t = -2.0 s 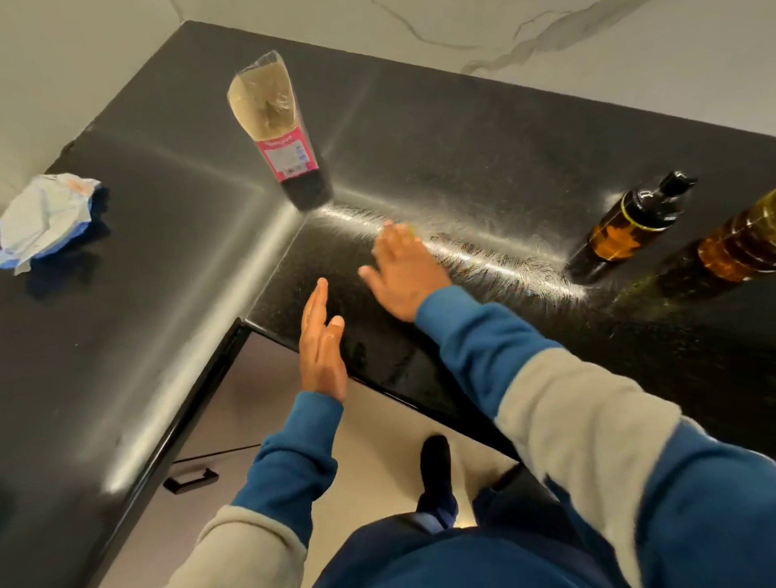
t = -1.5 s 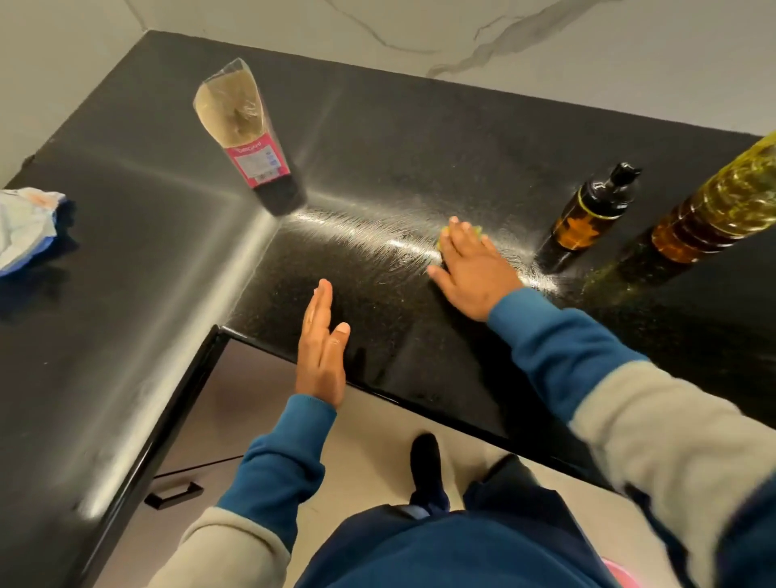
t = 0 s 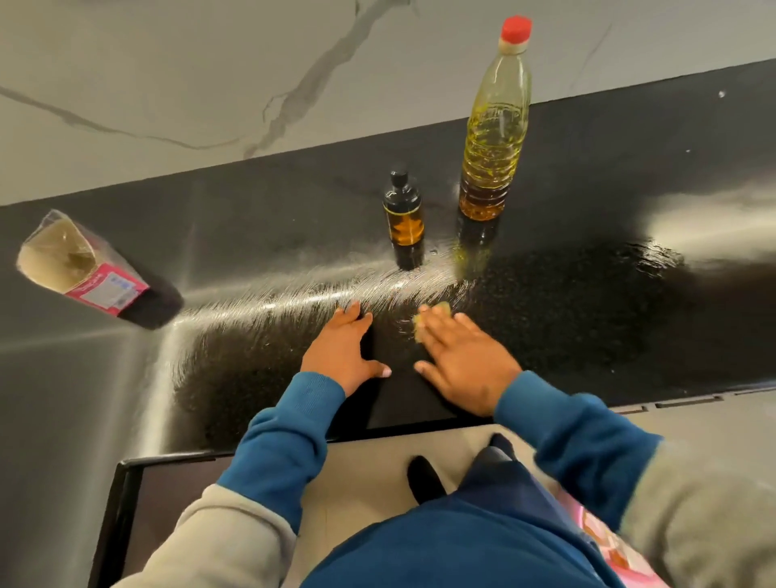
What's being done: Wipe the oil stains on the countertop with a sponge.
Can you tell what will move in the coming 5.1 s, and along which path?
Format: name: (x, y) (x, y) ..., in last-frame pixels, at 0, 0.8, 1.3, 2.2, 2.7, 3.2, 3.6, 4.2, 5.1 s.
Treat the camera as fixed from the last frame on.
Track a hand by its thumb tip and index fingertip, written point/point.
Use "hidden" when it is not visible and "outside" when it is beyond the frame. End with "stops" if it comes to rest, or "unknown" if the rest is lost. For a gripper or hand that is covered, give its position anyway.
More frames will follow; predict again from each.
small yellow oil-soaked wiping wad: (430, 318) (504, 272) (529, 320) (477, 305) (505, 268) (480, 262) (404, 319) (381, 303) (381, 294)
left hand: (389, 368)/(367, 307) (392, 339)/(390, 293) (471, 332)/(476, 276) (472, 365)/(452, 271) (389, 360)/(340, 329) (373, 358)/(335, 328) (359, 371)/(322, 330) (354, 372)/(319, 331) (349, 368)/(326, 334)
right hand: (418, 361)/(421, 318) (480, 300)/(499, 266) (514, 366)/(523, 318) (479, 348)/(474, 306) (489, 313)/(491, 274) (464, 305)/(465, 266) (416, 358)/(393, 316) (394, 330)/(373, 295) (386, 331)/(371, 290)

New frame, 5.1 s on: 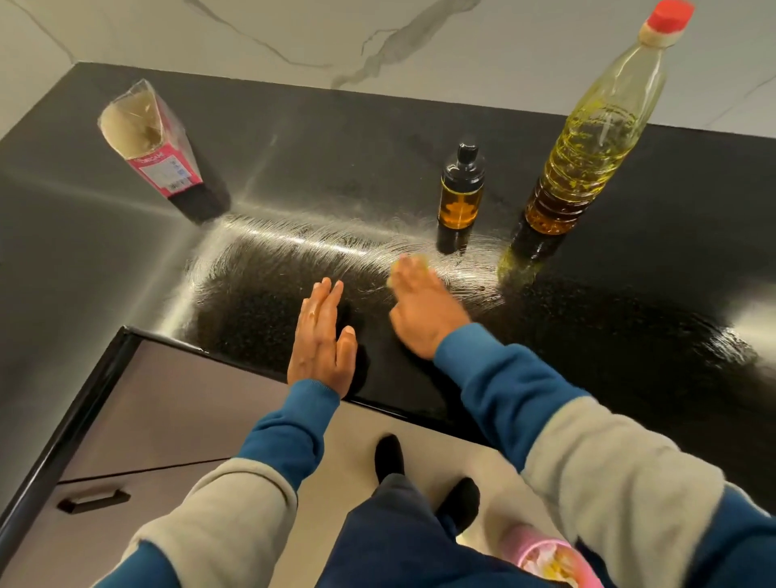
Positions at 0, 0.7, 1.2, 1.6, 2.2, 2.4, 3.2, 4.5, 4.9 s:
small yellow oil-soaked wiping wad: (405, 268) (408, 277) (434, 251) (401, 295) (401, 285) (404, 231) (309, 290) (219, 322) (347, 244)
left hand: (343, 327)/(336, 286) (347, 326)/(342, 289) (346, 325)/(340, 287) (346, 327)/(335, 284) (345, 326)/(334, 285) (346, 327)/(335, 284) (297, 309)/(273, 277) (160, 274)/(168, 248) (269, 268)/(277, 242)
right hand: (395, 307)/(397, 261) (403, 311)/(406, 264) (418, 284)/(425, 242) (411, 331)/(393, 286) (409, 317)/(395, 274) (393, 266)/(395, 229) (315, 326)/(297, 288) (227, 357)/(210, 320) (339, 273)/(347, 237)

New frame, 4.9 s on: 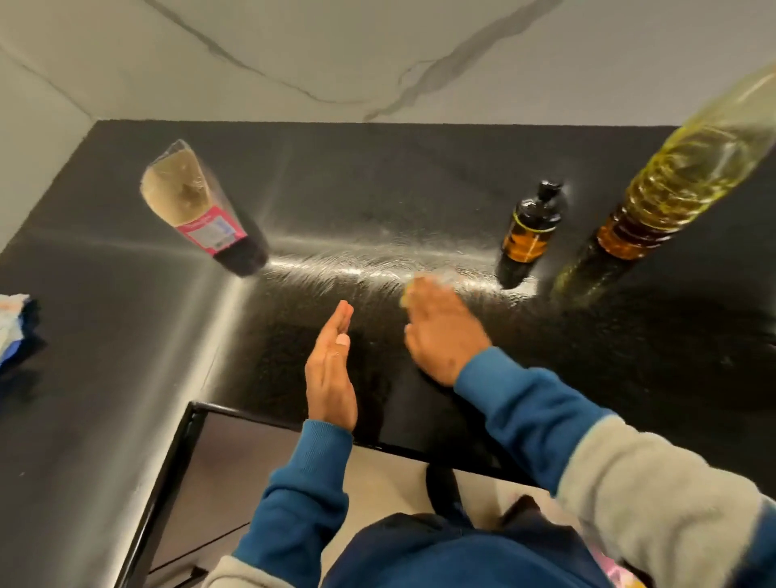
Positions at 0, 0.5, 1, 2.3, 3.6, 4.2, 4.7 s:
small yellow oil-soaked wiping wad: (413, 291) (569, 300) hidden (643, 333) (756, 445) (688, 426) hidden
left hand: (349, 335)/(348, 303) (458, 338)/(464, 304) (544, 309)/(548, 270) (601, 354)/(627, 301) (608, 356)/(642, 317) (599, 378)/(634, 334) (633, 375)/(655, 322)
right hand: (410, 324)/(410, 283) (559, 331)/(569, 288) (469, 340)/(481, 298) (627, 370)/(643, 328) (755, 497)/(742, 427) (684, 481)/(677, 406) (587, 484)/(584, 421)

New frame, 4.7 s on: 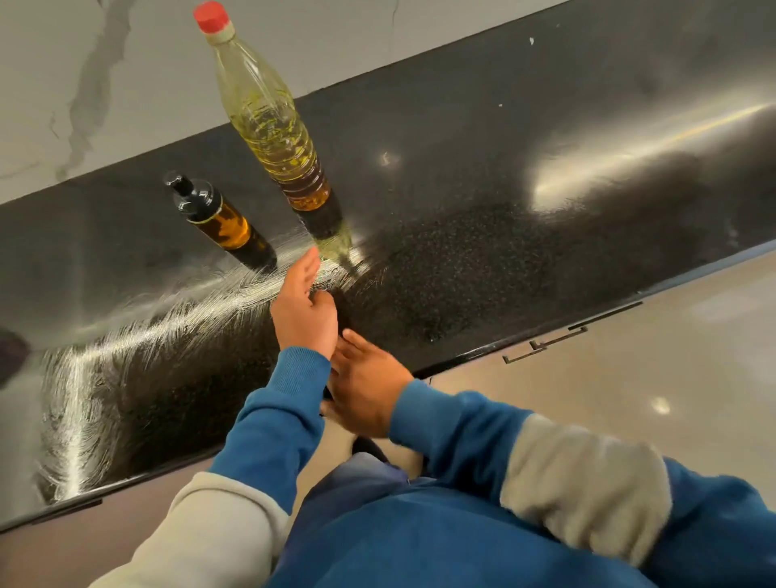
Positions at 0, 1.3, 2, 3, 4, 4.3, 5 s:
small yellow oil-soaked wiping wad: hidden (436, 286) (246, 312) (161, 296) (33, 384) (73, 360) (161, 305)
left hand: (317, 300)/(313, 253) (346, 328)/(352, 286) (231, 340)/(204, 300) (102, 421)/(55, 386) (23, 450)/outside (2, 465)/outside (55, 432)/outside
right hand: (319, 400)/(316, 352) (415, 323)/(443, 278) (243, 354)/(250, 300) (160, 331)/(169, 286) (39, 420)/(38, 379) (96, 504)/(65, 488) (133, 480)/(105, 456)

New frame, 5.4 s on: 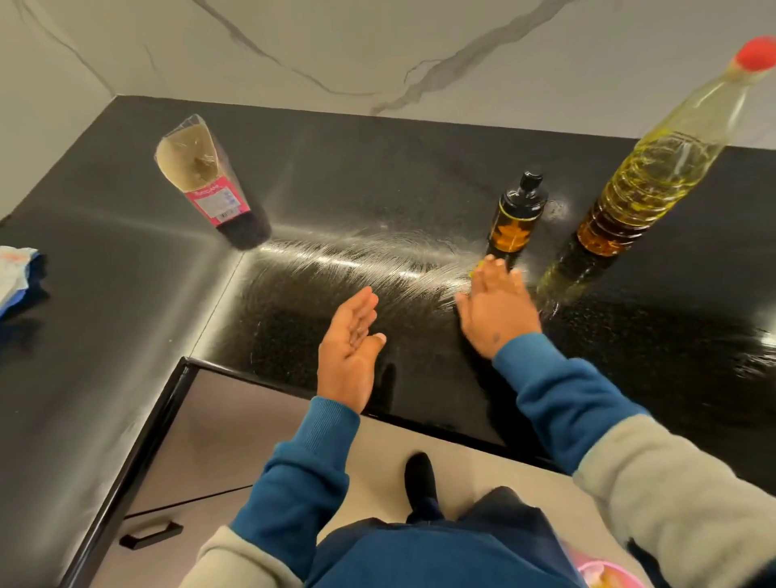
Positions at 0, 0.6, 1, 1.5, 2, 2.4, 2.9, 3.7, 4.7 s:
small yellow oil-soaked wiping wad: (480, 267) (544, 276) (468, 377) (563, 389) (672, 403) (745, 469) (593, 352) hidden (595, 427)
left hand: (377, 342)/(370, 293) (434, 337)/(445, 292) (475, 343)/(491, 299) (551, 348)/(580, 298) (586, 403)/(622, 375) (570, 399)/(605, 380) (526, 375)/(541, 330) (482, 318)/(494, 276) (552, 404)/(567, 368)
right hand: (460, 293)/(483, 264) (526, 300)/(546, 275) (475, 427)/(479, 388) (493, 369)/(511, 329) (626, 418)/(669, 408) (697, 488)/(744, 470) (581, 381)/(589, 348) (461, 375)/(447, 353) (597, 456)/(596, 455)

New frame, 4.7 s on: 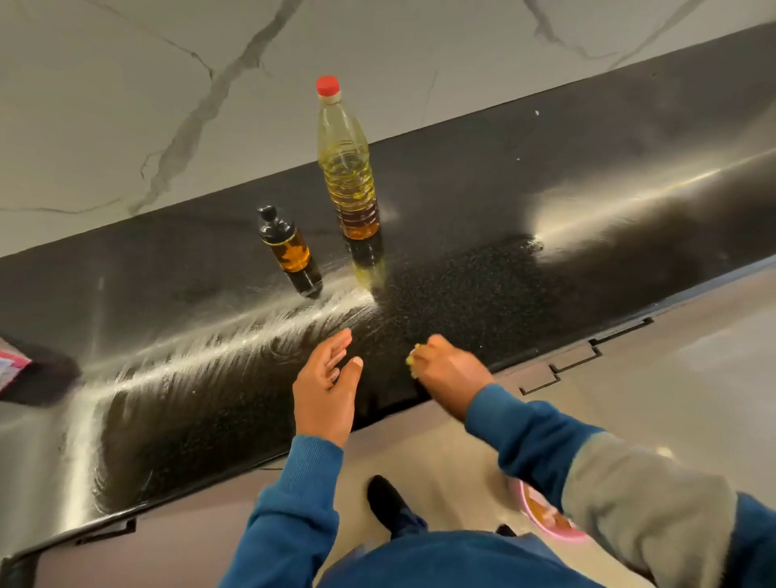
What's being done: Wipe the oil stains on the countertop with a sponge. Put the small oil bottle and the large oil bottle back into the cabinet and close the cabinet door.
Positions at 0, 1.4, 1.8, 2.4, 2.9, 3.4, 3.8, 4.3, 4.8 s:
small yellow oil-soaked wiping wad: (415, 359) (668, 493) (704, 530) (684, 519) hidden hidden hidden hidden hidden
left hand: (356, 361)/(350, 330) (659, 491)/(659, 487) (681, 524)/(682, 490) (652, 527)/(644, 496) (670, 482)/(657, 459) (500, 348)/(497, 324) (334, 284)/(317, 269) (298, 255)/(257, 239) (297, 251)/(275, 224)
right hand: (427, 378)/(425, 378) (660, 508)/(662, 489) (707, 541)/(712, 537) (693, 530)/(684, 511) (708, 502)/(697, 493) (530, 351)/(523, 344) (345, 278)/(340, 269) (296, 259)/(296, 226) (294, 256)/(282, 234)

